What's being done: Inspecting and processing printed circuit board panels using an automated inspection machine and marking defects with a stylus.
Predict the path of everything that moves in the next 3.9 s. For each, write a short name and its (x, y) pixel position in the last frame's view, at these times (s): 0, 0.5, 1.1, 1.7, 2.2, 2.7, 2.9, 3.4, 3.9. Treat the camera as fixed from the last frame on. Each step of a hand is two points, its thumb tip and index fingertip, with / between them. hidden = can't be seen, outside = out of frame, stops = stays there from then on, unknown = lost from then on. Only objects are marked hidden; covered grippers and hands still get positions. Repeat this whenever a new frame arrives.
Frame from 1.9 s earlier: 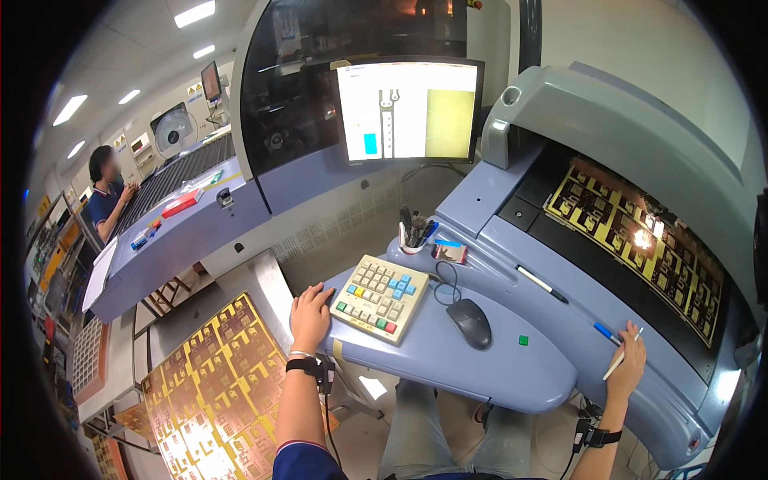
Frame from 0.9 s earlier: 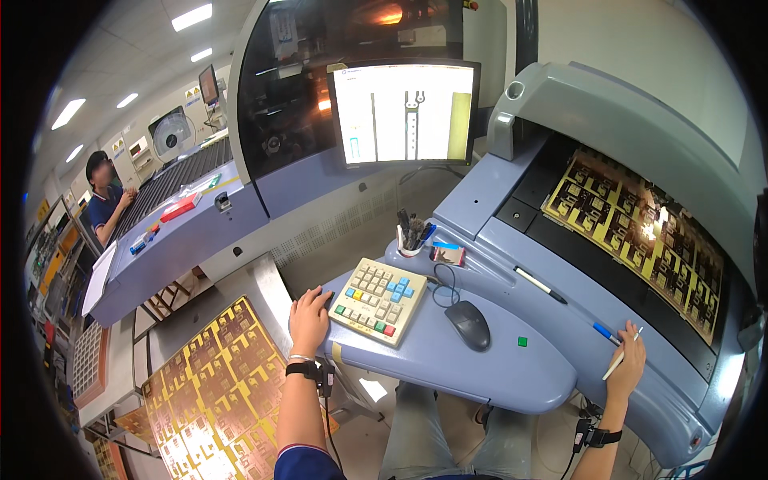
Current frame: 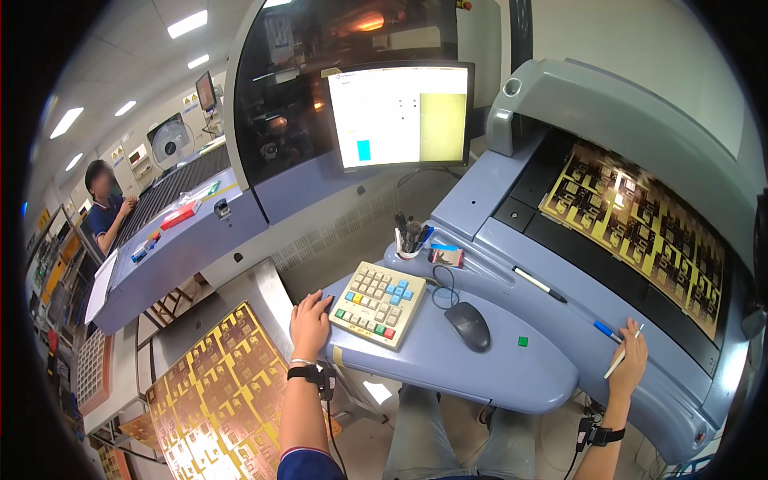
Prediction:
white stylus knife: (623, 353) (621, 355) (622, 353) (685, 283) (685, 316) (684, 315) (681, 308) (593, 241) (599, 244)
left hand: (322, 313)/(329, 298) (320, 313)/(327, 298) (310, 312)/(317, 295) (348, 361)/(358, 357) (382, 466)/(379, 479) (392, 471)/outside (392, 477)/outside outside (598, 247)/(613, 285)
right hand: (625, 342)/(623, 334) (624, 345)/(623, 336) (622, 345)/(621, 333) (672, 271)/(669, 250) (673, 314)/(670, 291) (672, 312)/(670, 292) (667, 304)/(664, 283) (586, 242)/(588, 219) (591, 245)/(594, 220)

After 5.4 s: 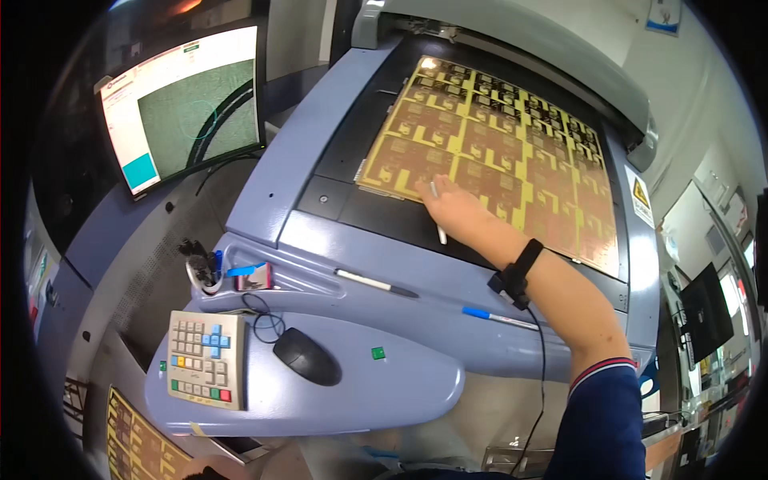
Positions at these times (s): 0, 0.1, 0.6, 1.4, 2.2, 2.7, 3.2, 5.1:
white stylus knife: (438, 216) (435, 214) (439, 208) (428, 201) hidden hidden hidden (412, 343)
copper and yellow circuit board panel: (504, 150) (504, 150) (504, 150) (507, 144) (690, 172) (608, 179) (533, 152) (496, 204)
right hand: (438, 205)/(420, 181) (436, 205)/(415, 181) (436, 205)/(429, 177) (435, 191)/(420, 164) unknown

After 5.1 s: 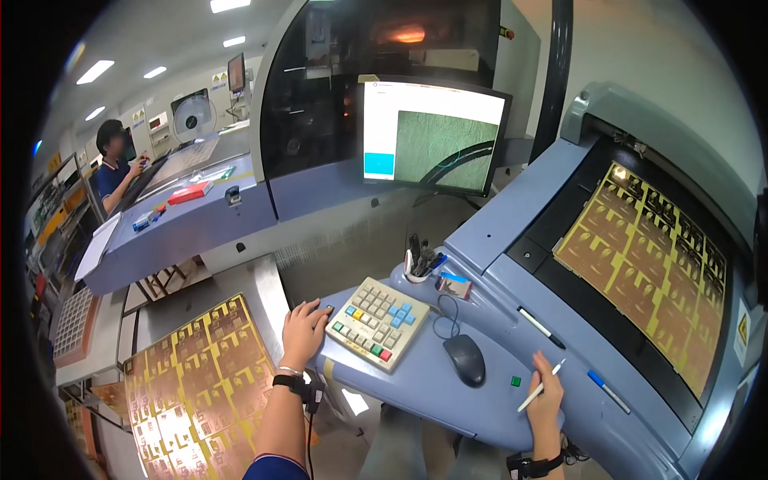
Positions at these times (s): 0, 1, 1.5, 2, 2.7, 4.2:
white stylus knife: (540, 388) (551, 398) (561, 396) (559, 397) (548, 402) (544, 397)
right hand: (537, 374)/(536, 357) (545, 378)/(538, 374) (554, 376)/(551, 371) (552, 375)/(550, 370) (549, 376)/(548, 365) (541, 376)/(537, 367)

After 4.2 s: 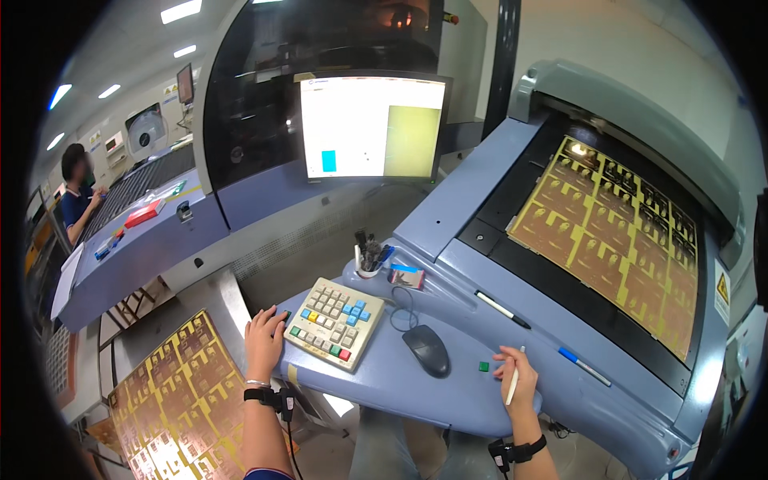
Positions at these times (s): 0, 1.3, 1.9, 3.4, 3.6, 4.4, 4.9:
white stylus knife: (515, 378) (614, 279) (640, 244) hidden hidden hidden hidden
copper and yellow circuit board panel: (618, 234) (602, 230) (623, 205) hidden hidden hidden hidden
copper and yellow circuit board panel: (180, 410) (187, 440) (190, 440) (591, 293) (611, 289) (636, 232) (632, 252)
left hand: (281, 325)/(283, 315) outside/(195, 476) outside (355, 278)/(367, 244) (398, 275)/(411, 245) (561, 277)/(566, 267) (603, 291)/(605, 288)
right hand: (508, 357)/(502, 348) (611, 271)/(608, 254) (637, 227)/(627, 214) unknown

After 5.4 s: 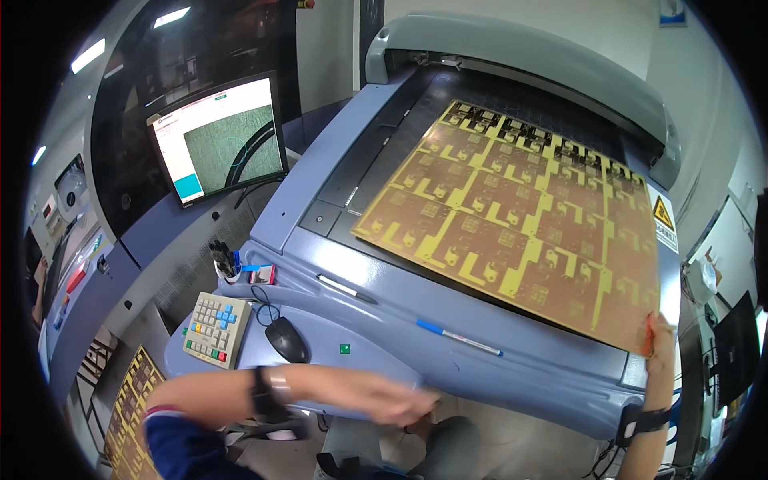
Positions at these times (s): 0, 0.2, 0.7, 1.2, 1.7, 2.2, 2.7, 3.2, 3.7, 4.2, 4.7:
white stylus knife: hidden hidden (635, 318) (628, 314) (490, 362) (473, 348) (468, 347) (423, 384) (277, 457) (280, 470) (272, 451)
copper and yellow circuit board panel: (528, 216) (527, 210) (504, 218) (506, 215) (421, 282) stops
left hand: (405, 402)/(426, 393) (269, 319)/(280, 308) (393, 252)/(404, 226) (321, 250)/(329, 235) (201, 330)/(204, 319) (197, 346)/(199, 336) (200, 342)/(201, 332) (167, 335)/(167, 320) (180, 344)/(181, 319) (173, 336)/(176, 322) (172, 339)/(172, 331)
right hand: (651, 314)/(646, 310) (646, 296)/(638, 294) (626, 307)/(631, 301) (616, 296)/(622, 275) (478, 341)/(481, 321) (462, 329)/(465, 311) (455, 331)/(458, 314) (401, 367)/(399, 350) (245, 458)/(254, 447) (258, 472)/(256, 453) (265, 458)/(251, 447)

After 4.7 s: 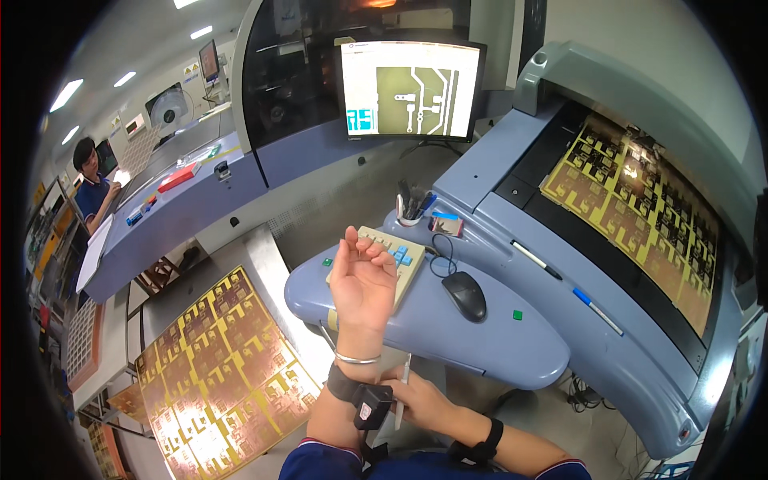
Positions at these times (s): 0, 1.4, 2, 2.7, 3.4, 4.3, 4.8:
white stylus knife: (402, 391) (526, 341) (515, 343) (516, 343) (512, 341) (717, 373) (641, 239)
left hand: (340, 241)/(350, 230) (322, 274)/(326, 264) (321, 274)/(326, 264) (324, 273)/(327, 265) (318, 273)/(322, 264) (237, 249)/(252, 242) (534, 191)/(533, 191)
right hand: (386, 400)/(379, 384) (519, 333)/(519, 313) (508, 337)/(504, 321) (509, 337)/(505, 322) (506, 337)/(501, 323) (706, 364)/(712, 333) (632, 239)/(635, 220)

